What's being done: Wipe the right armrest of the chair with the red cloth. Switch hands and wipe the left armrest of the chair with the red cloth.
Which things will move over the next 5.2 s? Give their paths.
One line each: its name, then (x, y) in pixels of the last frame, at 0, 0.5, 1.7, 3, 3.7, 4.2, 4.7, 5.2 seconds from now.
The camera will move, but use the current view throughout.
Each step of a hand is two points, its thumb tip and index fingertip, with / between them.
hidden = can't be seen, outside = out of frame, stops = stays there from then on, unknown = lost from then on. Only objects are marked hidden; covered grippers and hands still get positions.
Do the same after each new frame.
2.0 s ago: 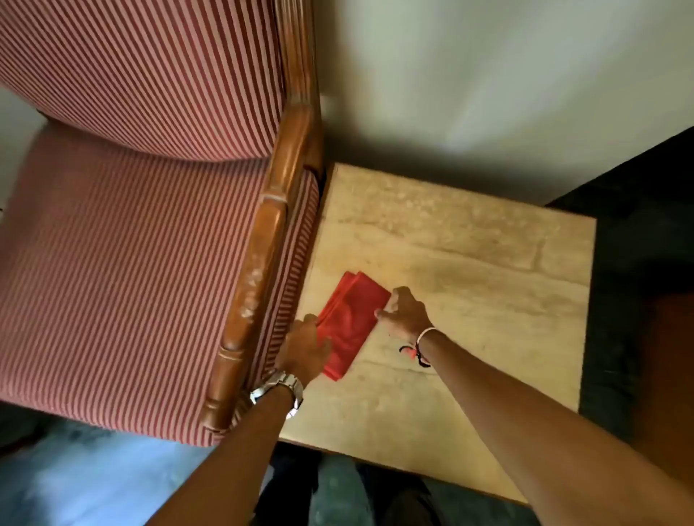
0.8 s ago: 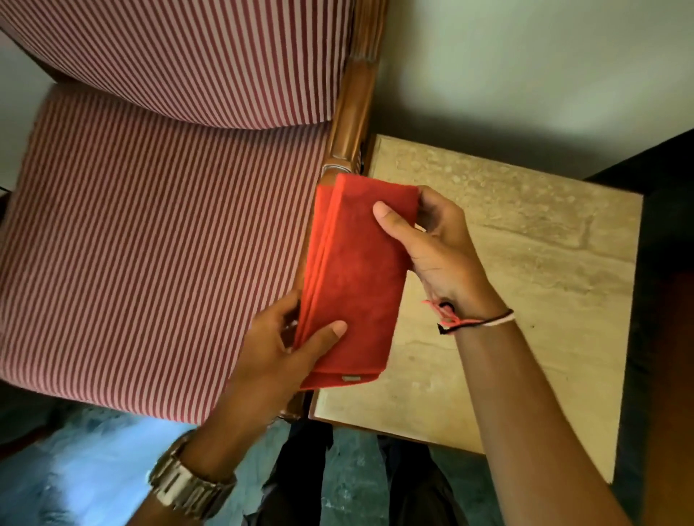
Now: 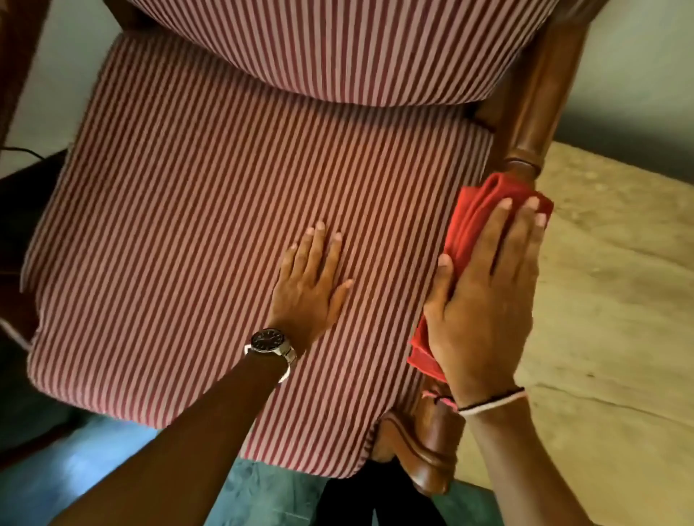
folded red cloth: (477, 277) (481, 283) (483, 280) (486, 273) (507, 283) (475, 277) (92, 116) outside
left hand: (346, 279)/(331, 238) (342, 281)/(328, 239) (341, 279)/(327, 238) (338, 281)/(328, 240) (375, 260)/(370, 256) (478, 291)/(450, 267) (64, 125)/(79, 159) outside
right hand: (456, 252)/(513, 205) (452, 261)/(491, 206) (449, 269)/(494, 215) (447, 274)/(496, 213) (521, 245)/(553, 212) (526, 220)/(531, 226) (174, 59)/(174, 59) outside

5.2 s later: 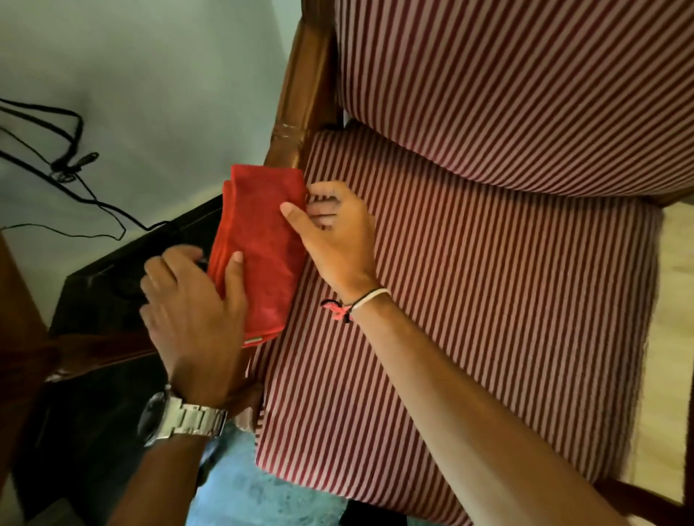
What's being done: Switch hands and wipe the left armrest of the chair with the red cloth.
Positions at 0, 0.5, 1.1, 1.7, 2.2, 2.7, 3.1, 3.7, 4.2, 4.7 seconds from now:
folded red cloth: (258, 252) (257, 250) (256, 244) (252, 240) (256, 239) (255, 245) (248, 253) (253, 245) (261, 219) (259, 235)
left hand: (236, 253)/(196, 255) (299, 248)/(277, 197) (289, 252)/(284, 198) (286, 243)/(276, 190) (286, 242)/(276, 191) (284, 251)/(279, 199) (281, 259)/(265, 209) (285, 246)/(266, 195) (293, 218)/(280, 168) (243, 257)/(234, 237)
right hand: (287, 200)/(305, 189) (369, 298)/(386, 263) (368, 296)/(384, 262) (367, 297)/(385, 261) (368, 297)/(385, 261) (368, 296)/(386, 263) (368, 295)/(385, 260) (368, 296)/(386, 262) (370, 295)/(386, 261) (291, 210)/(306, 196)

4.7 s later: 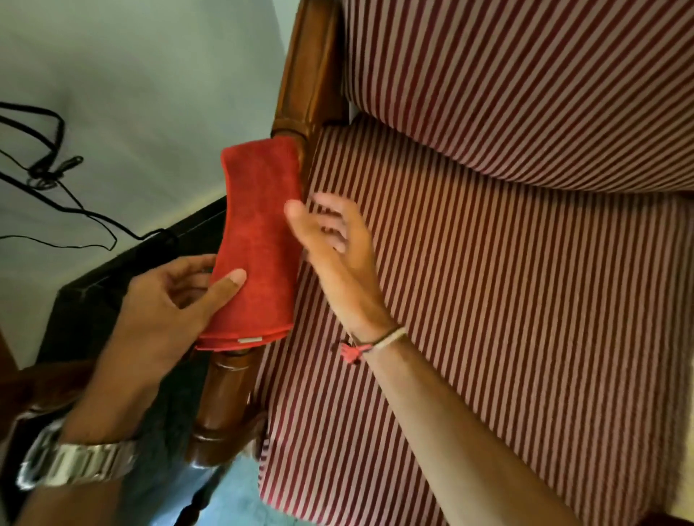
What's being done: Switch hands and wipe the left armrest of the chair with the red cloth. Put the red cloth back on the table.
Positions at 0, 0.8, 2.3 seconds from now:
folded red cloth: (257, 247) (483, 303) outside
left hand: (239, 275)/(229, 250) (480, 330)/(427, 304) outside
right hand: (295, 218)/(311, 201) (497, 270)/(509, 243) outside

